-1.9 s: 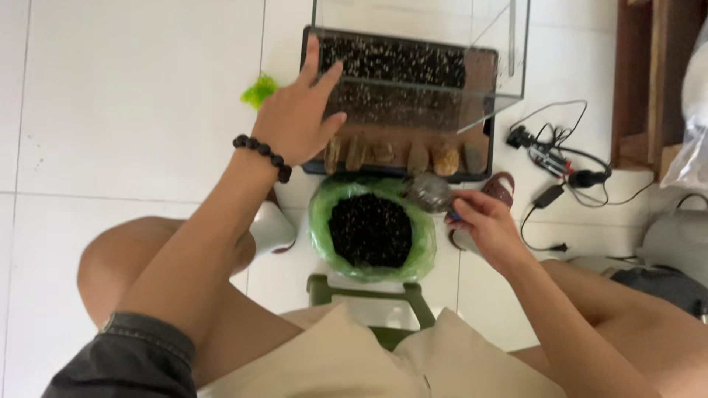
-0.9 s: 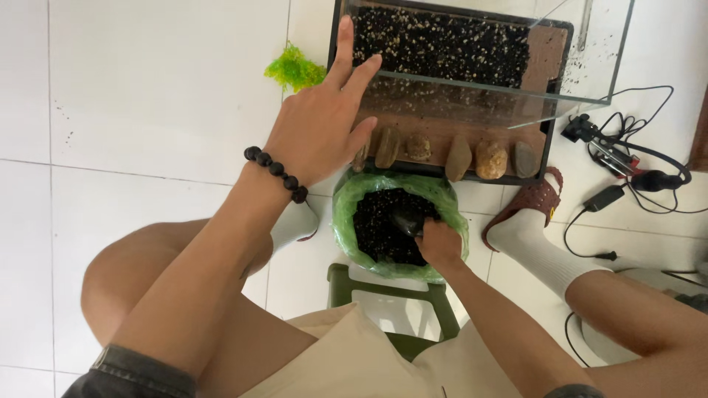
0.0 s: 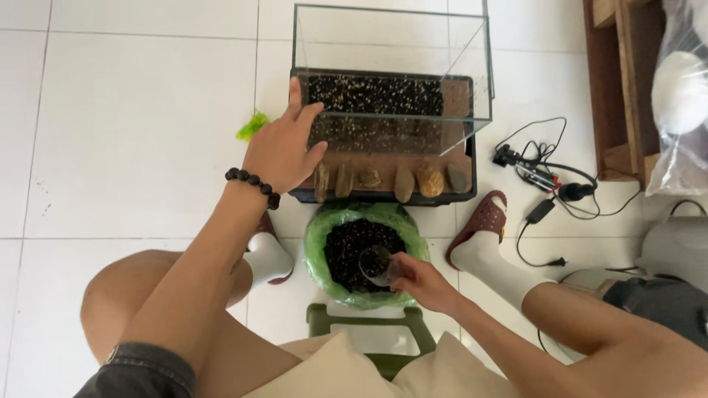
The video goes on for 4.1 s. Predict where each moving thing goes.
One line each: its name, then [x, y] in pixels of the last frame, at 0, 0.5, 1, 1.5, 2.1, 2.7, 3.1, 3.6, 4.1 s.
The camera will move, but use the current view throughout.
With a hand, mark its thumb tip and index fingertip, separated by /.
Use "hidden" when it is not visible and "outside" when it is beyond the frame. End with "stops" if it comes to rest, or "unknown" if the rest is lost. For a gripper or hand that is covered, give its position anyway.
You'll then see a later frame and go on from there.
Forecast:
clear plastic bottle scoop with blue cap: [378, 265] [408, 60] [343, 54] [365, 55] [423, 80] [446, 87] [441, 81] [442, 63] [394, 250]
left hand: [323, 140]/[319, 103] [308, 130]/[311, 104] [306, 121]/[312, 106] [308, 123]/[314, 109] [306, 124]/[314, 104] [307, 125]/[311, 114] [307, 125]/[312, 113] [311, 133]/[313, 105] [307, 156]/[305, 108]
right hand: [396, 285]/[390, 273] [432, 84]/[438, 73] [351, 52]/[371, 52] [379, 56]/[397, 47] [443, 64]/[452, 49] [446, 56]/[467, 43] [451, 58]/[472, 43] [464, 80]/[477, 69] [414, 258]/[411, 240]

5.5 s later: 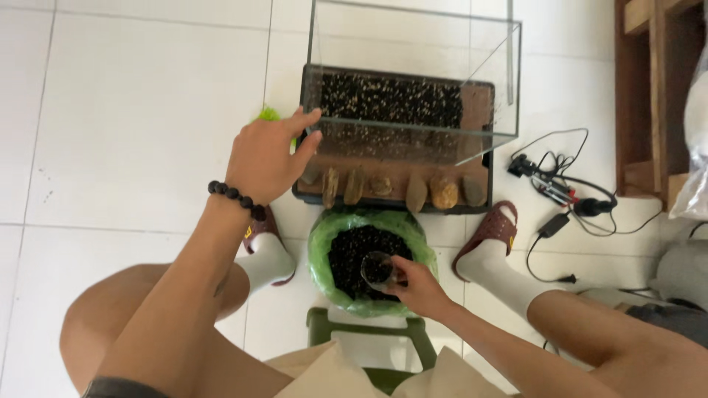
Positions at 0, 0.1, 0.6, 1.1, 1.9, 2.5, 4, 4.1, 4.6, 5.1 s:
clear plastic bottle scoop with blue cap: [381, 271] [391, 253] [484, 66] [470, 73] [477, 76] [456, 86] [485, 72] [489, 93] [399, 243] [372, 248]
left hand: [314, 135]/[321, 109] [312, 130]/[316, 110] [317, 112]/[317, 108] [316, 97]/[319, 85] [312, 91]/[315, 77] [313, 94]/[313, 79] [310, 105]/[311, 85] [306, 112]/[311, 93] [300, 151]/[304, 97] [307, 136]/[313, 90]
right hand: [386, 292]/[387, 276] [393, 278]/[395, 262] [502, 95]/[525, 79] [493, 78]/[513, 65] [494, 82]/[511, 55] [475, 78]/[494, 58] [522, 95]/[527, 86] [522, 126]/[524, 105] [413, 265]/[420, 243] [385, 263]/[395, 263]

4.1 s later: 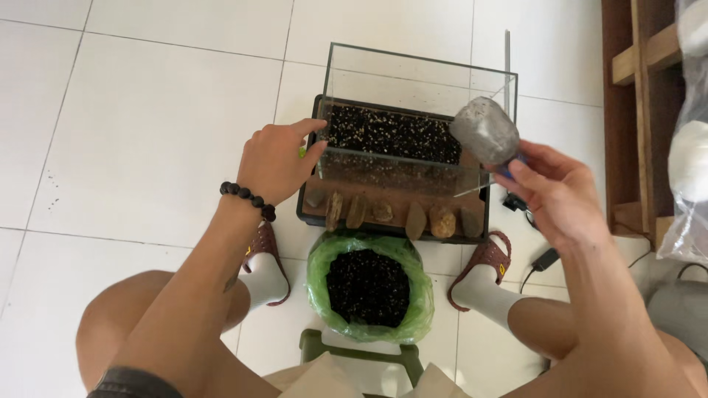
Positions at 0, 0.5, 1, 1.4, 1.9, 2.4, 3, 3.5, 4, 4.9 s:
clear plastic bottle scoop with blue cap: [488, 135] [397, 270] [370, 273] [379, 282] [386, 264] [474, 101] [461, 100] [458, 118] [456, 127] [469, 122]
left hand: [319, 142]/[324, 124] [311, 177]/[319, 128] [319, 164]/[327, 123] [304, 163]/[327, 128] [323, 151]/[332, 117] [321, 131]/[320, 97] [313, 128]/[322, 108] stops
right hand: [518, 167]/[520, 148] [410, 292]/[418, 271] [381, 289]/[391, 289] [393, 295]/[394, 284] [389, 296]/[394, 282] [501, 131]/[514, 110] [490, 106]/[502, 89] [486, 121]/[497, 97] [481, 126]/[494, 97] [490, 124]/[511, 98]

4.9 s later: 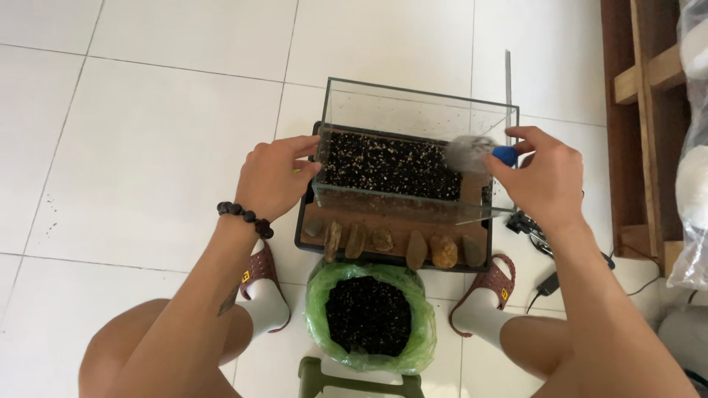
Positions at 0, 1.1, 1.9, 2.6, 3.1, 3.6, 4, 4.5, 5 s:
clear plastic bottle scoop with blue cap: [473, 155] [392, 315] [384, 308] [449, 246] [456, 146] [459, 145] [467, 158] [481, 165] [469, 165]
left hand: [311, 166]/[320, 142] [305, 219]/[297, 176] [304, 204]/[323, 168] [311, 191]/[331, 165] [323, 172]/[327, 165] stops
right hand: [496, 158]/[517, 132] [418, 330]/[419, 322] [401, 319]/[402, 304] [441, 284]/[443, 259] [482, 165]/[497, 146] [474, 151]/[489, 138] [482, 153]/[497, 141] [495, 147]/[518, 139] [494, 147]/[511, 135]

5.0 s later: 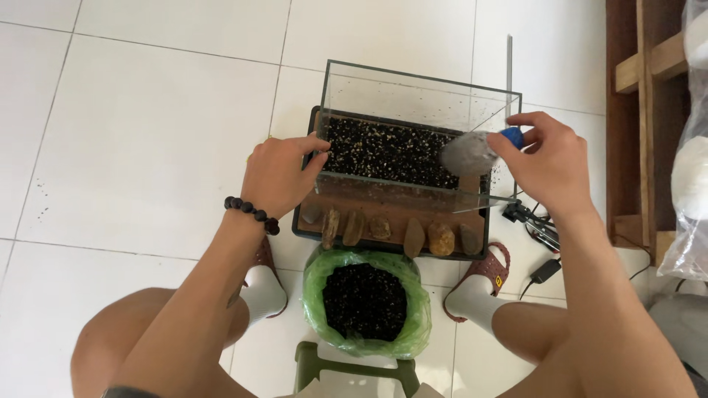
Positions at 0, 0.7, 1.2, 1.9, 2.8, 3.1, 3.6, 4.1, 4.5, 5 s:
clear plastic bottle scoop with blue cap: [473, 153] [493, 155] [407, 246] [398, 307] [388, 302] [392, 307] [388, 324] [452, 231] [482, 132] [480, 132]
left hand: [322, 153]/[329, 146] [315, 160]/[327, 137] [321, 226]/[330, 201] [321, 206]/[322, 173] [321, 196]/[329, 157] [324, 196]/[331, 156] [323, 195]/[333, 155] [320, 188]/[333, 160] [319, 189]/[327, 166] [320, 191]/[327, 166]
right hand: [500, 134]/[517, 123] [530, 145]/[534, 143] [430, 273]/[425, 247] [409, 326]/[426, 331] [401, 319]/[412, 325] [409, 323]/[418, 326] [404, 342]/[402, 327] [457, 268]/[449, 246] [498, 141]/[511, 136] [495, 132]/[522, 150]

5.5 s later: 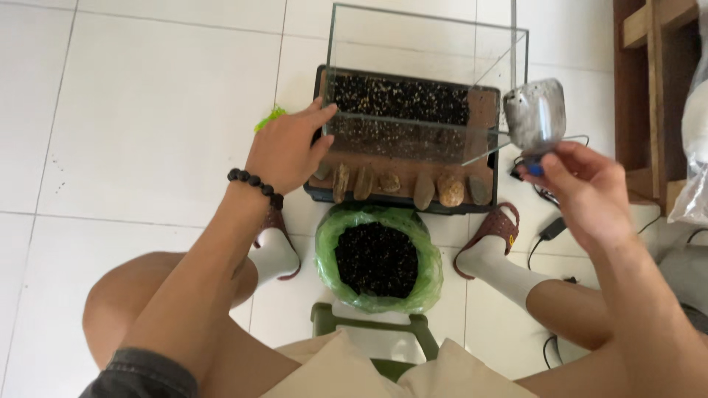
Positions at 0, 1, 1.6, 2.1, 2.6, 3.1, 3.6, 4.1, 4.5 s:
clear plastic bottle scoop with blue cap: [535, 119] [368, 253] [380, 260] [408, 243] [441, 59] [367, 45] [371, 43] [404, 59] [444, 81]
right hand: [551, 155]/[548, 153] [382, 256]/[383, 248] [396, 268]/[395, 256] [422, 261]/[419, 236] [453, 96]/[469, 75] [376, 43]/[395, 49] [387, 46]/[399, 46] [423, 65]/[442, 57] [464, 92]/[476, 84]

